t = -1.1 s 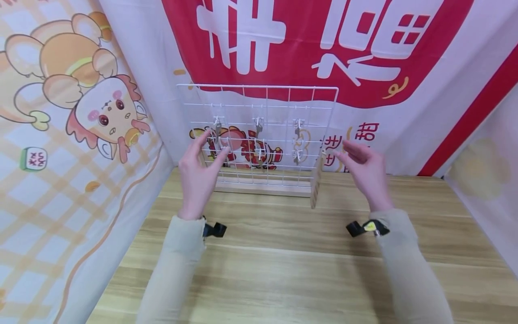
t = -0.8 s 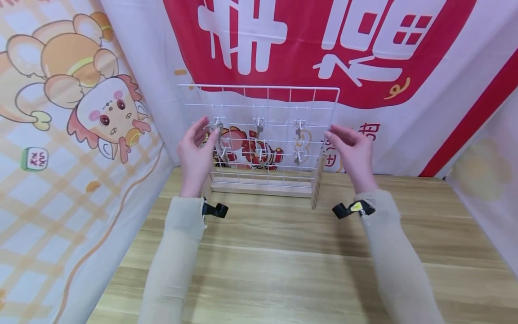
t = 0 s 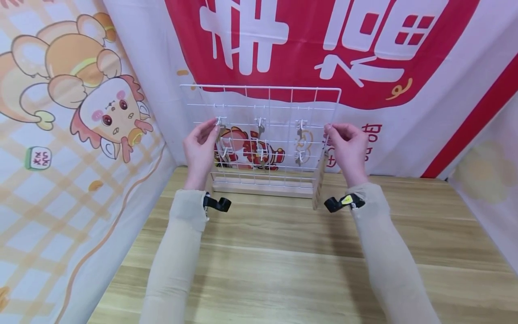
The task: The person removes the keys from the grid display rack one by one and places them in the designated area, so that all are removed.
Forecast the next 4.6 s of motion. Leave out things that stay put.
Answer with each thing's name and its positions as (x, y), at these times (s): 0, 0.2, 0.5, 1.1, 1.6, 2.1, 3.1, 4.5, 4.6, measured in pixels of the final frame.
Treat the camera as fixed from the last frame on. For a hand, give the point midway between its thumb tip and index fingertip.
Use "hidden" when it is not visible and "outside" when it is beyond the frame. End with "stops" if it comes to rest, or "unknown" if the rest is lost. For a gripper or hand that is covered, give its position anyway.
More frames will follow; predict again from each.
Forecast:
silver key: (221, 129) (222, 129) (223, 130) (219, 132) (210, 136) (216, 155) (259, 214) (293, 229) (293, 229)
left hand: (214, 123) (213, 123) (214, 122) (212, 126) (203, 127) (207, 149) (254, 206) (292, 219) (292, 219)

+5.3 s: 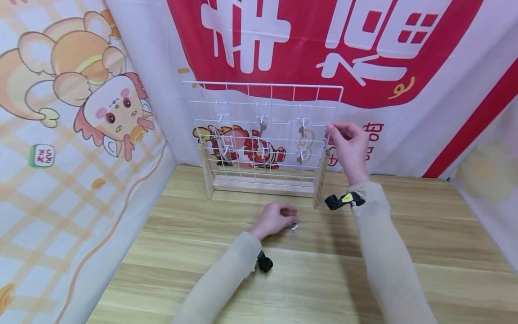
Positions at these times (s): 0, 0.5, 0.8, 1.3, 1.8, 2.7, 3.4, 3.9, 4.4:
left hand: (293, 214) (265, 176) (253, 148) (250, 129) (252, 125) (257, 122) (258, 123) (256, 126) (254, 127)

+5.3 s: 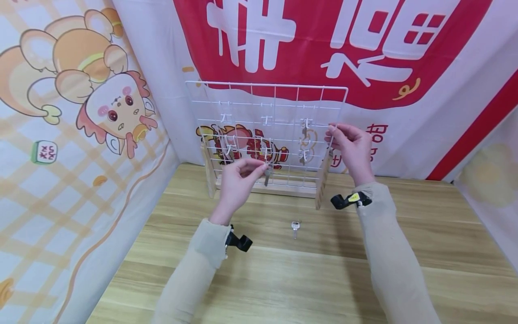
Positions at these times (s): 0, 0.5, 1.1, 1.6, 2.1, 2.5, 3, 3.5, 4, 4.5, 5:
silver key: (268, 174) (271, 195) (272, 217) (282, 229) stops
left hand: (262, 165) (266, 188) (269, 209) (278, 221) (279, 221) (277, 220) (277, 219) (277, 218) (269, 198) (279, 169) (290, 141)

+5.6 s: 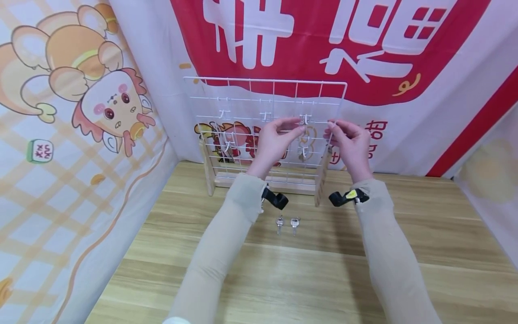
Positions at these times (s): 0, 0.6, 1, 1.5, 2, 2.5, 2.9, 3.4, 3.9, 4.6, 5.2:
silver key: (304, 128) (307, 127) (308, 127) (307, 131) (306, 132) (299, 136) (289, 151) (273, 178) (263, 207) (268, 223) (269, 224)
left hand: (298, 123) (301, 122) (303, 122) (301, 122) (299, 122) (293, 127) (282, 142) (267, 171) (258, 200) (264, 215) (265, 215)

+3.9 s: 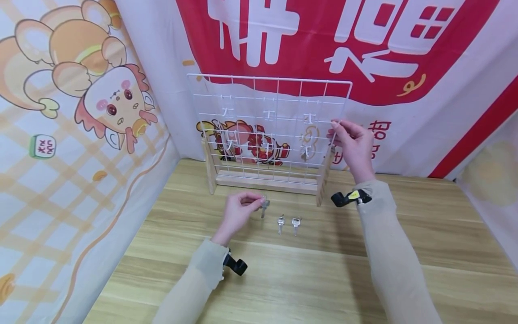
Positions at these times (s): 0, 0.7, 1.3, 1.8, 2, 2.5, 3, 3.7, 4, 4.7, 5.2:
silver key: (265, 206) (270, 222) stops
silver key: (231, 150) (231, 150) (231, 150) (231, 150) (231, 150) (231, 150) (231, 150) (230, 151) (230, 151) (227, 159) (226, 166)
left hand: (260, 199) (265, 214) (266, 214) (266, 213) (264, 210) (243, 176) (226, 150) (227, 144) (226, 144) (222, 152) (220, 159)

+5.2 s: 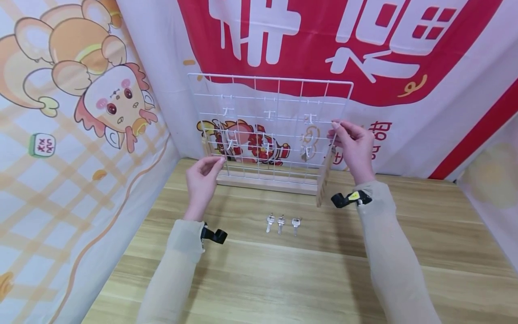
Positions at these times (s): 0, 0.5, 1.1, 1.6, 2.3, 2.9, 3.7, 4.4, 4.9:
silver key: (227, 167) (234, 179) (245, 203) (252, 216) (256, 220) stops
left hand: (220, 158) (225, 175) (240, 195) (248, 206) (254, 210) (253, 211) (253, 210) (247, 200) (251, 172)

